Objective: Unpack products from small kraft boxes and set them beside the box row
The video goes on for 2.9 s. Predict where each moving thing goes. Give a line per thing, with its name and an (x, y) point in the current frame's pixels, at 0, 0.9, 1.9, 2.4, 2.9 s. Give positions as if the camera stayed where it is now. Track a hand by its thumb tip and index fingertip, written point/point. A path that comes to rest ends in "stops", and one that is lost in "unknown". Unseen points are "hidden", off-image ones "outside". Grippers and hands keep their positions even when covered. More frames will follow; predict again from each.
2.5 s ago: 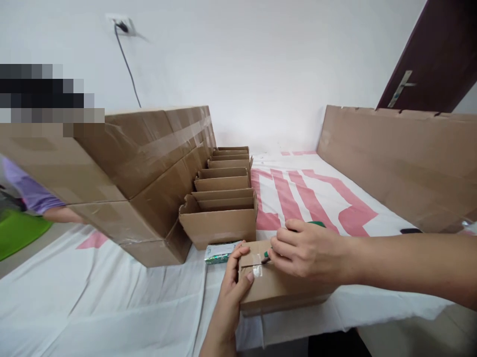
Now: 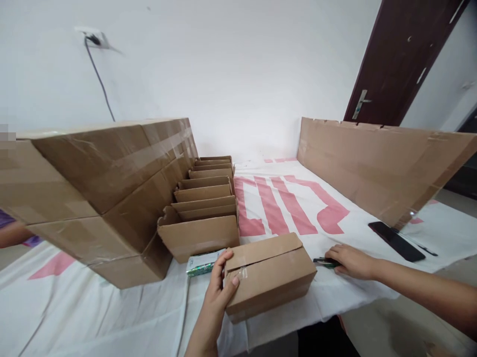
green utility knife: (328, 262) hidden (338, 261) stops
left hand: (235, 273)/(230, 254) (238, 276)/(234, 254) (243, 269)/(234, 249) (245, 271)/(238, 250) (237, 262)/(227, 251)
right hand: (337, 265)/(328, 261) (245, 276)/(246, 277) (348, 296)/(346, 286) (257, 252)/(252, 255) (326, 251)/(327, 254)

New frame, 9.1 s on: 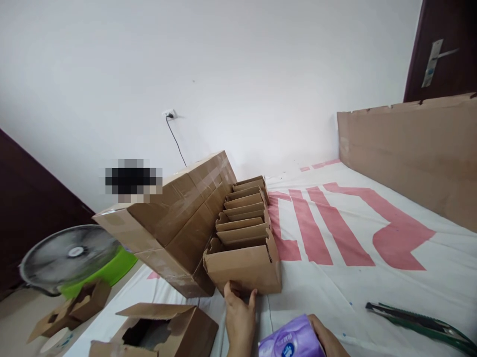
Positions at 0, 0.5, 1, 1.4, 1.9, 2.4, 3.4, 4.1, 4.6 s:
green utility knife: (417, 322) (417, 322) (417, 322) (417, 322) (417, 322) (417, 322) (417, 322) (406, 322) (405, 319)
small taped kraft box: hidden hidden hidden hidden hidden hidden (229, 346) (323, 332) (331, 326)
purple tissue pack: (291, 341) (288, 336) (286, 331) (285, 327) (237, 270) stops
open kraft box with upright flaps: (243, 265) (246, 248) (245, 240) stops
left hand: (248, 288)/(228, 282) (252, 267)/(233, 261) (254, 268)/(250, 263) (267, 353)/(273, 298) (250, 282)/(245, 263) (214, 311)/(207, 290) (193, 330)/(195, 311) (273, 307)/(275, 289) (283, 305)/(278, 287)

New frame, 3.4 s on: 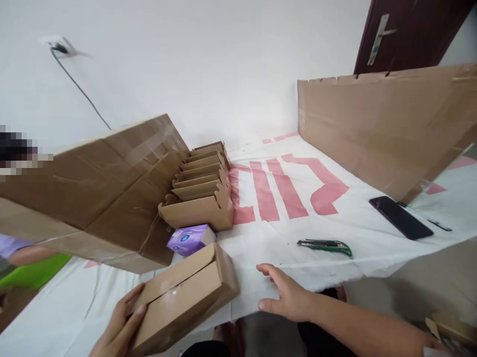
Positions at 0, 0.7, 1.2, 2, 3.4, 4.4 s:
green utility knife: (326, 246) (318, 247) (319, 246) (323, 241) (317, 236) hidden
small taped kraft box: (183, 299) (262, 268) (269, 262) (267, 264) (264, 269) (258, 271)
left hand: (138, 298)/(141, 283) (220, 261)/(225, 247) (229, 257)/(228, 245) (230, 264)/(226, 246) (225, 275)/(230, 258) (226, 273)/(231, 258)
right hand: (258, 312)/(257, 271) (328, 251)/(320, 243) (326, 249)/(319, 242) (330, 246)/(323, 235) (327, 236)/(317, 232) (262, 259)/(262, 263)

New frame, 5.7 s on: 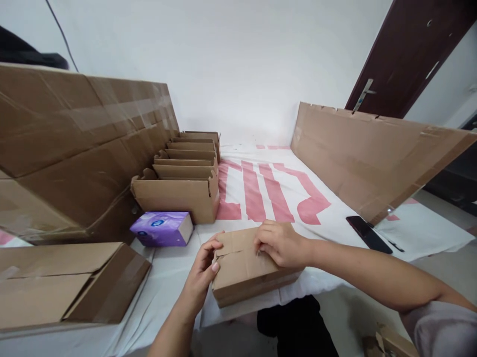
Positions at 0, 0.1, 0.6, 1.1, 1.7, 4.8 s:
right hand: (263, 246)/(258, 254) (265, 246)/(259, 254) (274, 224)/(270, 226) (322, 264)/(321, 263) (321, 282)/(314, 285) unknown

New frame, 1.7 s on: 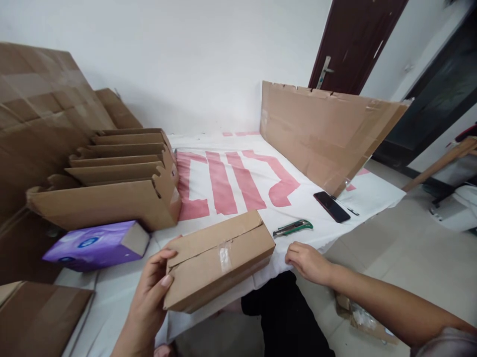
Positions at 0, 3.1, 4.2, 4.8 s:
small taped kraft box: (219, 260) (222, 257) (226, 258) (224, 275)
left hand: (174, 270)/(172, 256) (177, 268)/(174, 254) (165, 287)/(176, 280) (187, 306)/(214, 275)

